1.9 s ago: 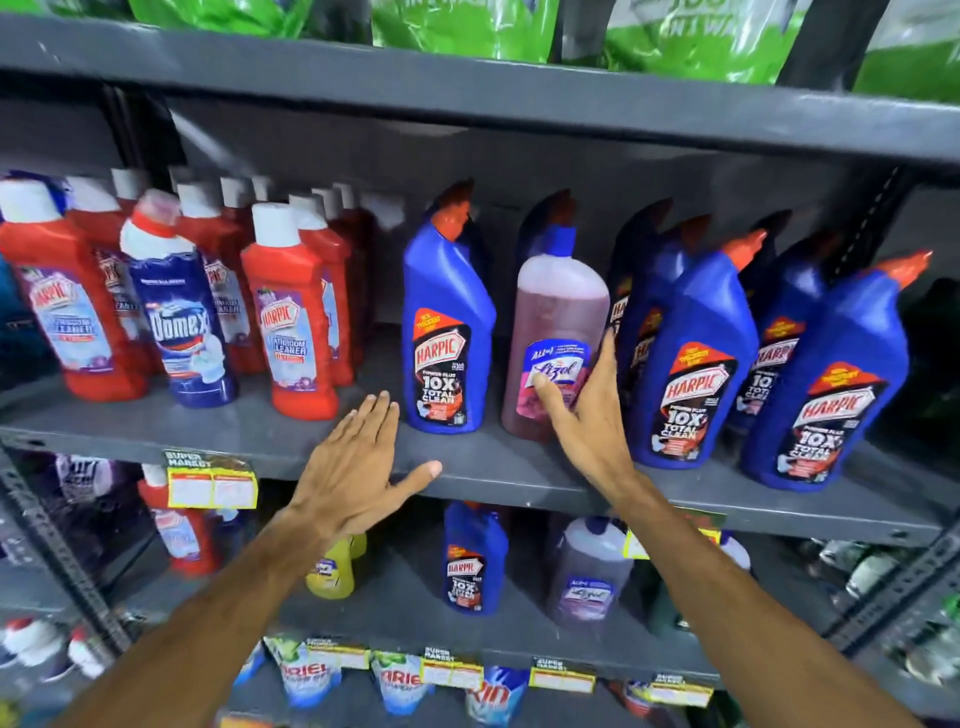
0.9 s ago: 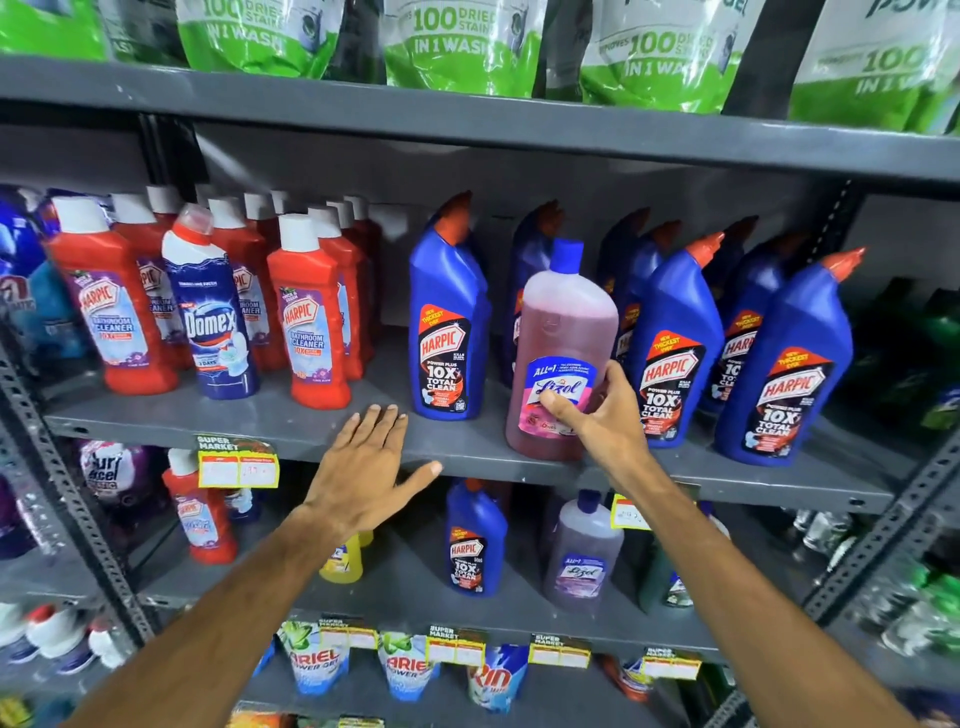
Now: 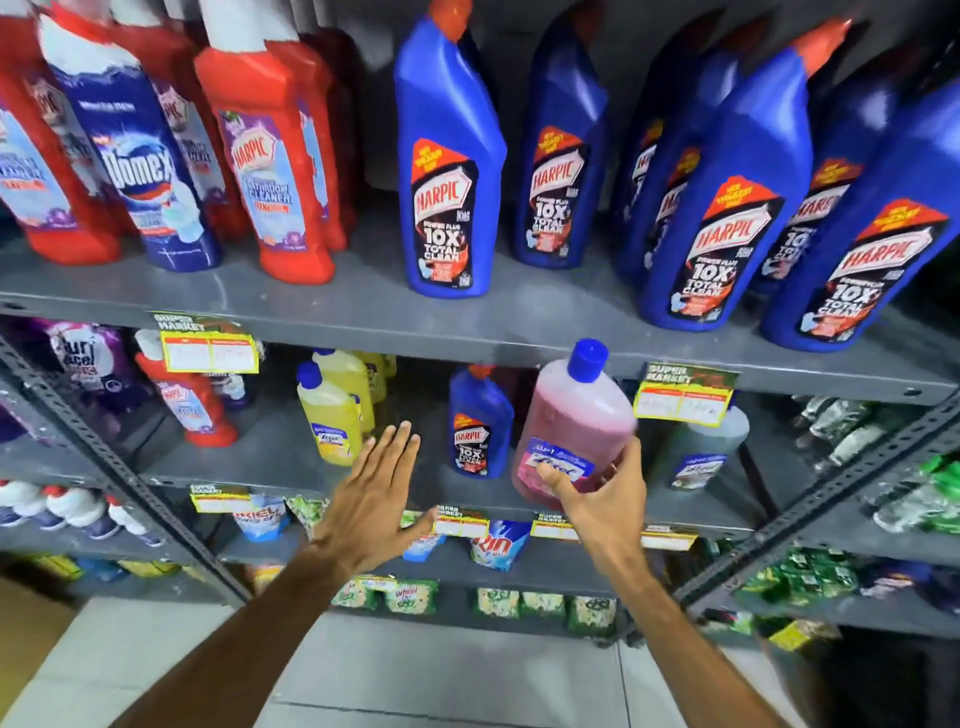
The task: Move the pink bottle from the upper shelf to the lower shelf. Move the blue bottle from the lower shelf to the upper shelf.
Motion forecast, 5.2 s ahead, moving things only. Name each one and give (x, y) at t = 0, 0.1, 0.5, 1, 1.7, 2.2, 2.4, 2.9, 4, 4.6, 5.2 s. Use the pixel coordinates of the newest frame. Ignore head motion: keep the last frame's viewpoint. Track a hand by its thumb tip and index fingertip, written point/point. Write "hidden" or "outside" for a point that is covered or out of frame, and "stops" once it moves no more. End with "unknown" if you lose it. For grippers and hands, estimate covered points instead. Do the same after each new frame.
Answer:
pink Lizol bottle: (573, 425) (565, 443) (543, 446) (540, 427) (537, 436) stops
blue Harpic bottle: (478, 423) (478, 423) (478, 423) (478, 423) (473, 413) (467, 423) (468, 433) (530, 346) (556, 201) (560, 205) (565, 203)
left hand: (435, 509)/(409, 438) (436, 512)/(410, 447) (446, 506)/(421, 449) (448, 502)/(421, 450) (449, 498)/(423, 449) (446, 505)/(416, 453) (441, 511)/(408, 445) (435, 432)/(389, 329) (439, 333)/(384, 266) stops
right hand: (535, 472)/(590, 441) (528, 478)/(584, 449) (518, 470)/(565, 464) (511, 453)/(557, 451) (459, 410)/(492, 375) (453, 429)/(477, 400) (455, 436)/(480, 404) (489, 344)/(543, 274) (537, 191)/(587, 118) (541, 305)/(565, 255) (544, 304)/(573, 254)

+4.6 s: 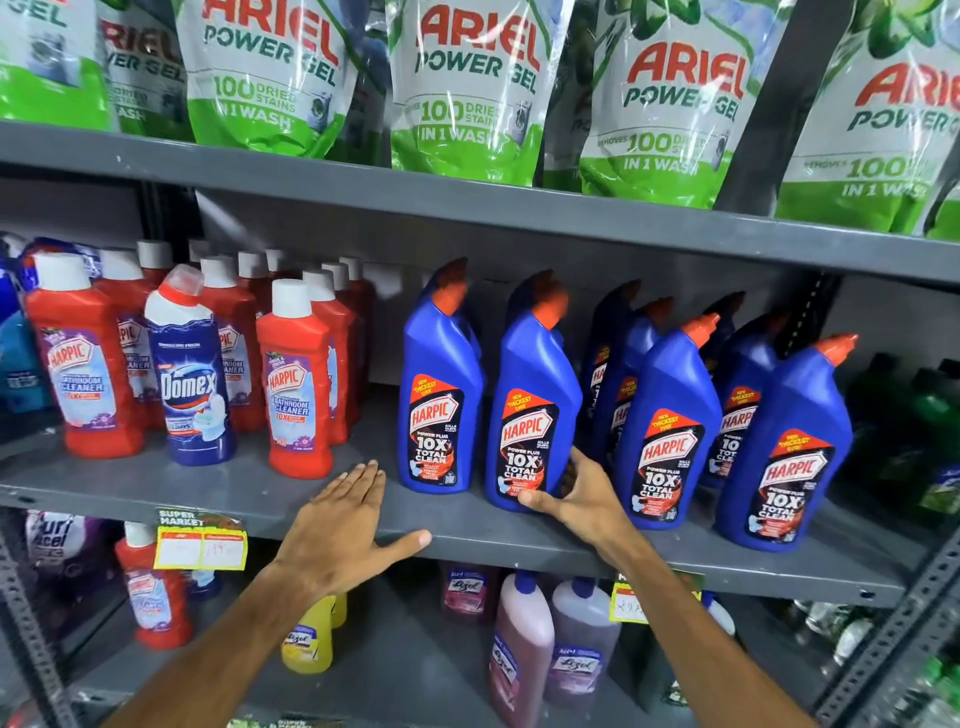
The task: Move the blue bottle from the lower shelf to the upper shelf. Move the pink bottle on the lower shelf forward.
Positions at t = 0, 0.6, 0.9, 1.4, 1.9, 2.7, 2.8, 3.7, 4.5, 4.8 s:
pink Lizol bottle: (521, 648) (521, 648) (521, 648) (521, 648) (521, 648) (468, 614) (461, 608) (464, 610) (471, 614) (471, 614)
blue Harpic bottle: (533, 408) (536, 406) (536, 406) (546, 426) stops
left hand: (426, 535)/(379, 463) (427, 534)/(379, 463) (426, 534)/(380, 462) (421, 647)/(387, 561) outside/(387, 663) outside/(383, 661) outside/(384, 660) (415, 725)/(385, 655) outside/(220, 663) (102, 647)/(67, 562)
right hand: (517, 504)/(537, 457) (520, 502)/(544, 455) (520, 503)/(544, 455) (543, 595)/(562, 563) (508, 686)/(543, 657) (459, 676)/(487, 646) (454, 671)/(479, 638) (455, 684)/(478, 645) (295, 683)/(313, 655) (170, 535)/(189, 497)

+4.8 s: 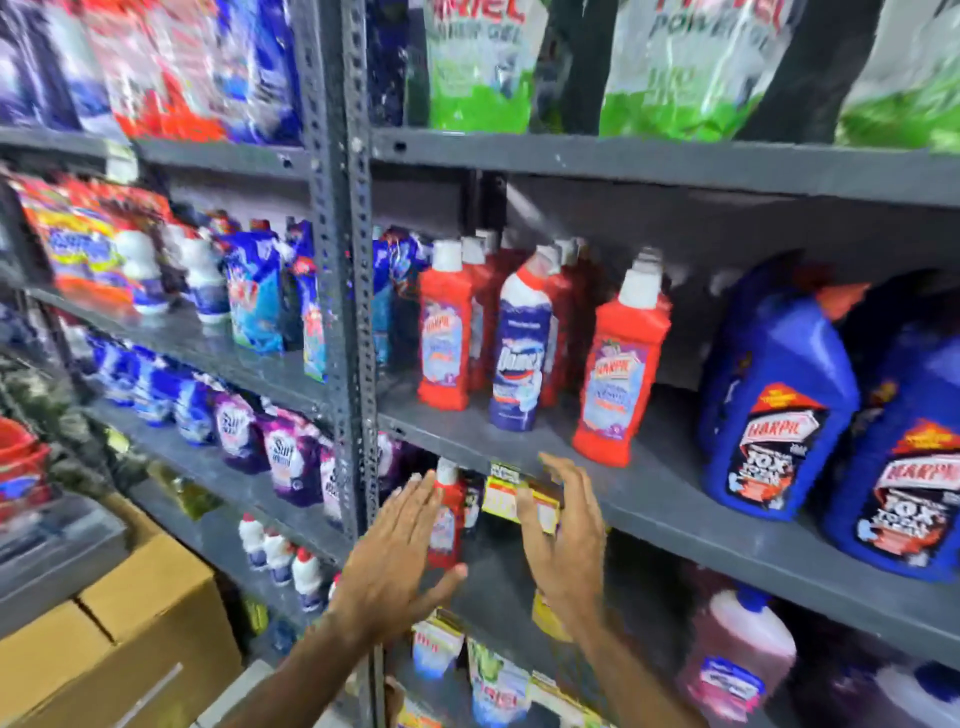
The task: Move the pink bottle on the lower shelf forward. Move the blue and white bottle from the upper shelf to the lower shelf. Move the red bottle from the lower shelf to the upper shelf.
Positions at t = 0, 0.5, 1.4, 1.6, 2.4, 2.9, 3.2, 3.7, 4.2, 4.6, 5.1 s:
blue and white Domex bottle: (521, 345) (522, 346) (517, 357) (502, 369) (460, 537) (490, 547) (494, 530) stops
left hand: (463, 565)/(439, 489) (456, 452)/(417, 394) (452, 453)/(418, 402) (441, 502)/(418, 440) (427, 597)/(405, 538) (445, 596)/(415, 554) (448, 598)/(413, 556) (448, 597)/(414, 554) (446, 594)/(415, 554) (433, 609)/(405, 558) (396, 563)/(375, 483)
right hand: (525, 491)/(538, 462) (506, 391)/(544, 360) (493, 397)/(524, 375) (478, 411)/(509, 389) (444, 584)/(471, 554) (477, 579)/(501, 569) (483, 562)/(509, 550) (475, 582)/(507, 574) (431, 530)/(455, 523) (428, 561)/(448, 542) (405, 553)/(426, 517)

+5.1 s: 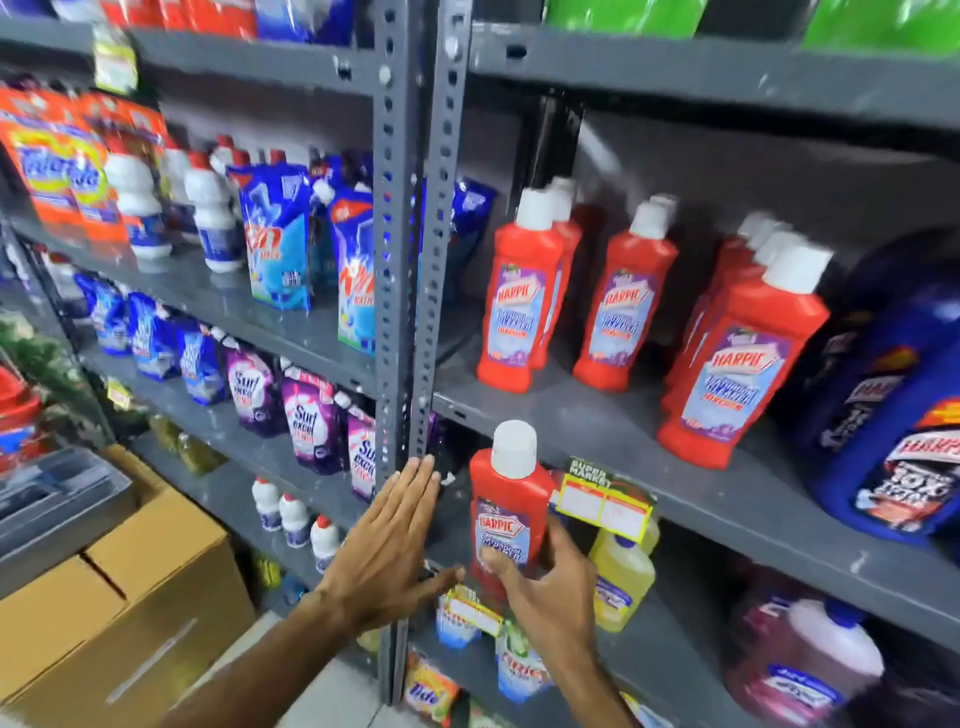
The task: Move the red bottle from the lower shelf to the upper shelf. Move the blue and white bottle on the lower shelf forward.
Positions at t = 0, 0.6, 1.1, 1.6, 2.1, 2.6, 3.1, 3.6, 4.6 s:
blue and white Domex bottle: (546, 519) (546, 519) (546, 519) (546, 519) (546, 519) (546, 519) (546, 519) (546, 519) (485, 491)
red Harpic bottle: (509, 513) (595, 327) (597, 331) (595, 332) (592, 332) (593, 333) (612, 343) stops
left hand: (464, 566)/(435, 473) (525, 445)/(477, 368) (525, 448)/(475, 382) (525, 447)/(476, 377) (525, 446)/(476, 374) (522, 449)/(474, 379) (482, 581)/(454, 514) (478, 585)/(450, 537) (478, 579)/(448, 532)
right hand: (481, 560)/(505, 522) (571, 358)/(605, 336) (577, 374)/(607, 343) (564, 407)/(598, 371) (567, 405)/(598, 368) (565, 415)/(611, 370) (554, 537)/(551, 534) (530, 557)/(567, 536) (468, 534)/(492, 519)

